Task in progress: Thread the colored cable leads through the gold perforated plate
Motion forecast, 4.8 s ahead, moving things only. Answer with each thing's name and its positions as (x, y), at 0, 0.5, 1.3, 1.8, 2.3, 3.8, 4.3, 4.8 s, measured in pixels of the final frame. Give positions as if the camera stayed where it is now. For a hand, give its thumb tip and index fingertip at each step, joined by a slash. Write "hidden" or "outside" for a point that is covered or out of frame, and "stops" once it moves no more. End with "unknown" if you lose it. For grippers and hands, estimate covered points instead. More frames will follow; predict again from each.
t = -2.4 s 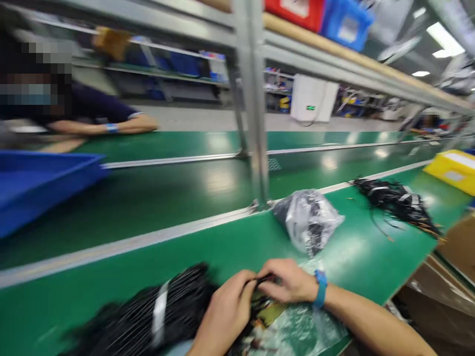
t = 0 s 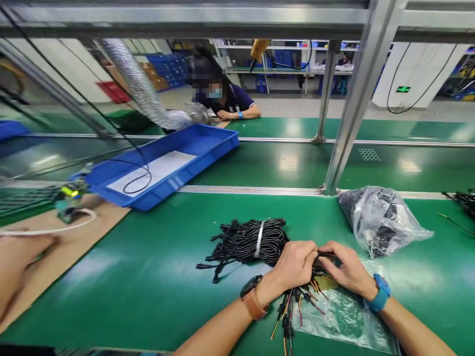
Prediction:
bundle of black cables with colored leads: (264, 247) (262, 249) (265, 251) (265, 248) (269, 243) (265, 262) stops
small black connector sleeve: (322, 253) (322, 254) (313, 237) hidden hidden hidden hidden hidden
left hand: (314, 251)/(313, 261) (314, 252)/(313, 262) (307, 241)/(311, 244) (284, 261)/(300, 253) (279, 243)/(288, 240) (313, 247)/(314, 256) (317, 262)/(318, 265) (313, 266)/(315, 270)
right hand: (322, 257)/(318, 255) (322, 258)/(320, 257) (348, 239)/(338, 232) (346, 235)/(338, 230) (347, 233)/(339, 229) (370, 228)/(371, 241) (362, 227)/(370, 235) (365, 234)/(367, 235)

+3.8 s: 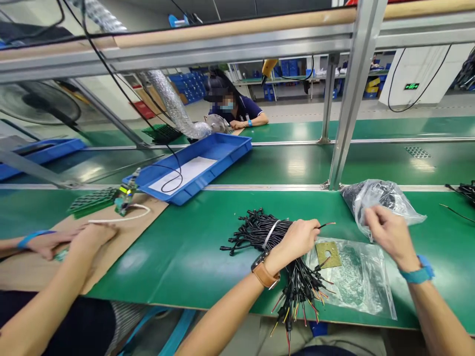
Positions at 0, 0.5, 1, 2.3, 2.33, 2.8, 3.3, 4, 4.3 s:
small black connector sleeve: hidden hidden hidden (328, 238) (328, 239) (335, 230) (340, 229) (334, 239) (335, 239)
left hand: (317, 232)/(318, 239) (321, 245)/(321, 248) (317, 249)/(319, 252) (315, 246)/(315, 250) (315, 246)/(315, 250) (317, 245)/(318, 248) (333, 246)/(334, 244) (327, 239)/(328, 243) (328, 241)/(329, 245)
right hand: (365, 213)/(367, 225) (362, 217)/(370, 224) (365, 223)/(367, 224) (334, 242)/(333, 249) (334, 243)/(333, 249) (333, 233)/(333, 234) (337, 231)/(332, 226) (333, 244)/(324, 235) (333, 243)/(326, 235)

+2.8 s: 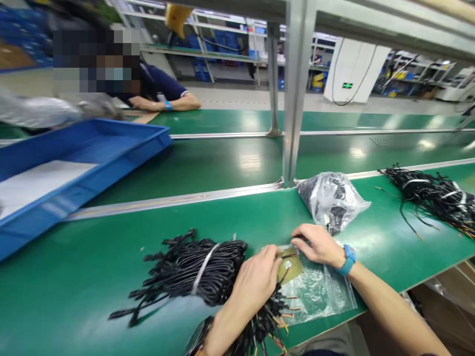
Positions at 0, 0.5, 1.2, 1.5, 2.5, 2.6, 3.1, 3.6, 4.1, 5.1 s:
small black connector sleeve: (295, 237) (299, 236) (293, 251) (294, 250) (293, 247) (293, 247) (293, 248) (292, 250) stops
left hand: (276, 258)/(278, 262) (293, 259)/(295, 255) (285, 254)/(288, 257) (287, 255)/(289, 259) (286, 255)/(289, 257) (285, 256)/(289, 258) (286, 256)/(288, 261) (284, 255)/(284, 266) (284, 255)/(286, 261) (280, 256)/(282, 260)
right hand: (293, 241)/(293, 241) (297, 240)/(290, 234) (293, 257)/(281, 249) (293, 255)/(284, 248) (294, 252)/(291, 248) (294, 251)/(291, 248) (295, 251)/(292, 250) (294, 253)/(291, 253) (291, 255)/(288, 255) (291, 256)/(290, 256)

